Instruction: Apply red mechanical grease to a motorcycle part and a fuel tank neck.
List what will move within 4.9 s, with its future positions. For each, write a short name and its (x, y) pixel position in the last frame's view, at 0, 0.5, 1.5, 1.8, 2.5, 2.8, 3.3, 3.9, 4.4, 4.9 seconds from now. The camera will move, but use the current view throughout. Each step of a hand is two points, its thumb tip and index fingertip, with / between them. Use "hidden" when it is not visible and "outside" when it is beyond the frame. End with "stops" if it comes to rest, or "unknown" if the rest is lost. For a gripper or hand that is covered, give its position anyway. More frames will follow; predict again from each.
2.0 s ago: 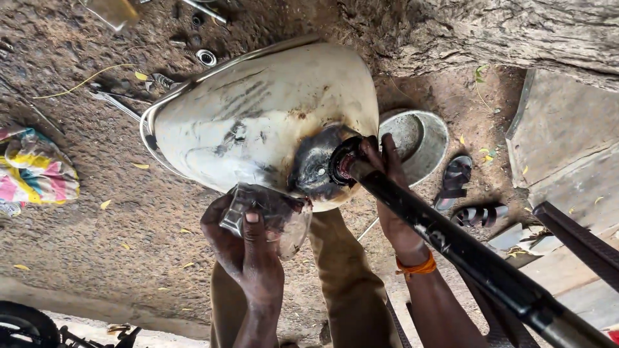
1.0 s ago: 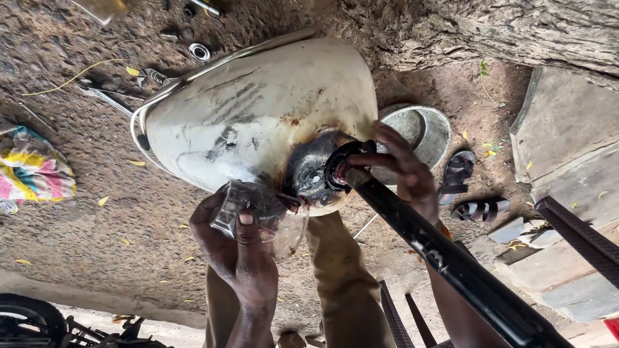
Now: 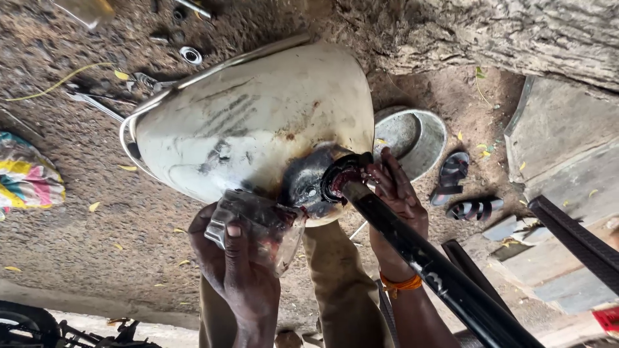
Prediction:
clear plastic cup of red grease: (257, 228) (255, 224) (251, 223) (243, 227) (213, 252) (205, 247) (207, 238) (201, 238) (228, 237) (242, 231)
left hand: (229, 227)/(213, 206) (227, 222)/(213, 200) (219, 223)/(209, 199) (211, 227)/(201, 201) (177, 253)/(176, 228) (170, 251)/(170, 229) (173, 240)/(170, 225) (167, 241)/(166, 226) (181, 232)/(193, 202) (194, 230)/(198, 199)
right hand: (411, 197)/(389, 156) (412, 193)/(390, 158) (369, 232)/(397, 180) (353, 232)/(386, 190) (324, 237)/(352, 211) (316, 226)/(346, 195) (317, 232)/(338, 229) (339, 236)/(348, 232) (298, 284)/(296, 283) (269, 280)/(259, 269)

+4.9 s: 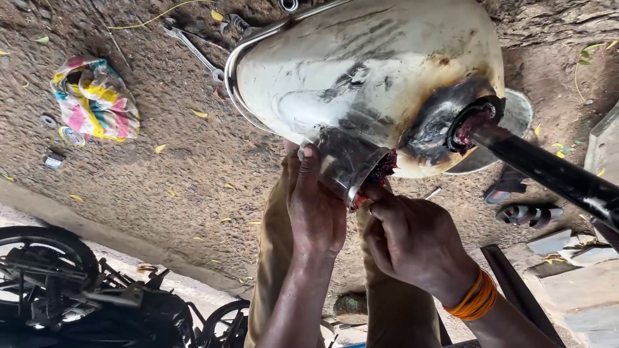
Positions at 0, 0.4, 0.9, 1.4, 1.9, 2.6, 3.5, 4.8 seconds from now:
clear plastic cup of red grease: (350, 166) (353, 168) (344, 163) (339, 167) (331, 237) (319, 242) (320, 242) (306, 269)
left hand: (304, 153)/(305, 126) (310, 153)/(313, 127) (298, 151)/(317, 130) (297, 163)/(307, 157) (303, 233)/(310, 216) (289, 245)/(295, 230) (295, 242)/(299, 225) (264, 284)/(289, 236)
right hand: (371, 225)/(376, 205) (358, 231)/(362, 199) (430, 248)/(443, 217) (455, 195)/(463, 179) (471, 196)/(478, 199) (463, 207)/(487, 207) (483, 198)/(489, 193) (477, 241)/(468, 262)

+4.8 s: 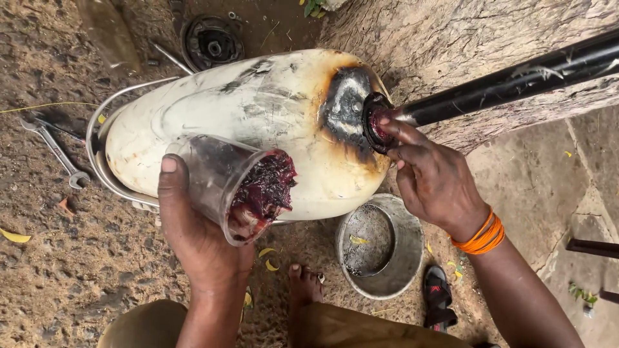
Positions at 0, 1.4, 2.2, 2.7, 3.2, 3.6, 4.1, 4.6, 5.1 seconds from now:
clear plastic cup of red grease: (230, 186) (236, 183) (241, 183) (241, 180) (233, 182) (249, 206) (256, 231) (242, 233) (229, 231)
left hand: (161, 164)/(208, 130) (170, 161)/(207, 129) (179, 164)/(201, 129) (176, 161)/(200, 126) (164, 159)/(205, 129) (174, 199)/(229, 166) (175, 223)/(211, 190) (167, 218)/(194, 197) (158, 225)/(184, 181)
right hand: (404, 158)/(404, 148) (414, 166)/(410, 159) (418, 165)/(410, 157) (421, 161)/(413, 155) (456, 159)/(455, 154) (445, 222)/(453, 189) (295, 311)/(299, 274) (277, 302)/(269, 276) (391, 282)/(391, 257)

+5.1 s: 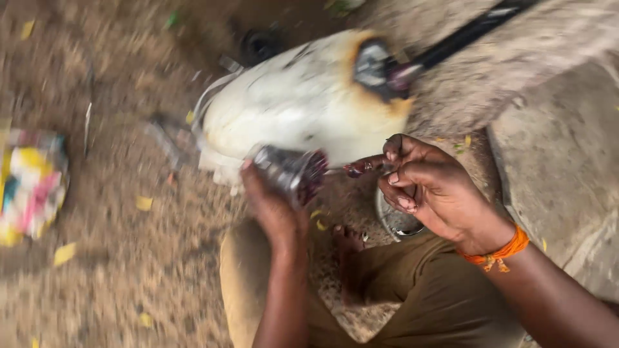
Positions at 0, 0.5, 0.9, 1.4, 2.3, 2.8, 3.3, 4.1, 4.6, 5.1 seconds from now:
clear plastic cup of red grease: (288, 174) (377, 82) outside outside outside stops
left hand: (246, 167)/(255, 146) (341, 48)/(355, 44) outside outside outside outside outside outside outside outside
right hand: (401, 178)/(398, 161) (515, 108)/(514, 93) (500, 69)/(504, 44) outside/(505, 10) outside/(467, 22) (474, 30)/(455, 42) (483, 22)/(458, 39) (492, 17)/(447, 43) (488, 26)/(446, 45) (492, 29)/(448, 52)

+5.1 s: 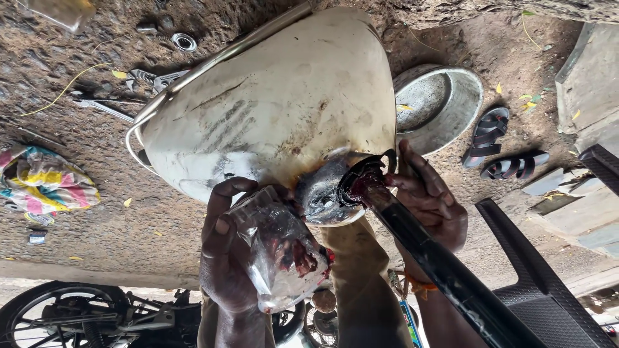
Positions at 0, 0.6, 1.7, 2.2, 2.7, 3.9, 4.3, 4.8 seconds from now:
clear plastic cup of red grease: (278, 247) (274, 255) (305, 277) (329, 258) (335, 258) (342, 264) (340, 257) (340, 262)
left hand: (220, 224)/(248, 182) (216, 231)/(243, 185) (289, 258)/(306, 255) (324, 238)/(328, 234) (332, 244)/(337, 231) (339, 252)/(354, 237) (333, 249)/(347, 234) (334, 254)/(348, 232)
right hand: (448, 199)/(405, 152) (438, 198)/(417, 160) (438, 250)/(438, 222) (447, 267)/(448, 227) (432, 264)/(447, 233) (450, 306)/(464, 237) (433, 240)/(434, 189) (405, 281)/(449, 248)

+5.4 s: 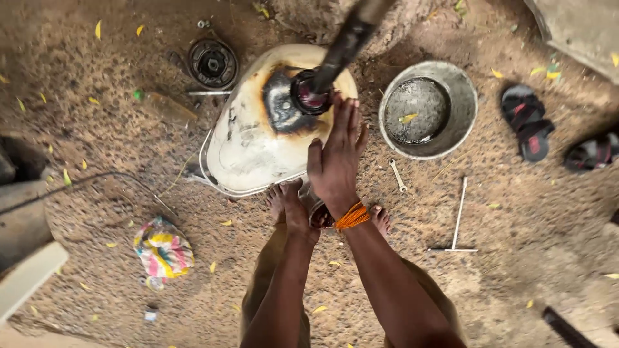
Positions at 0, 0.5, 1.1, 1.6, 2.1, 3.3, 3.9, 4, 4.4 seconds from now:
clear plastic cup of red grease: (319, 210) (290, 207) (275, 204) (280, 207) (278, 204) (278, 201) stops
left hand: (298, 181)/(314, 177) (267, 187)/(284, 187) (254, 187)/(271, 186) (260, 191)/(276, 193) (258, 189)/(272, 189) (257, 185)/(275, 184) stops
right hand: (317, 139)/(342, 97) (277, 145)/(277, 114) (279, 130)/(274, 110) (263, 102)/(245, 83) (282, 110)/(274, 98) (273, 107)/(269, 76) (263, 120)/(266, 96) (261, 117)/(265, 84) (255, 106)/(261, 73)

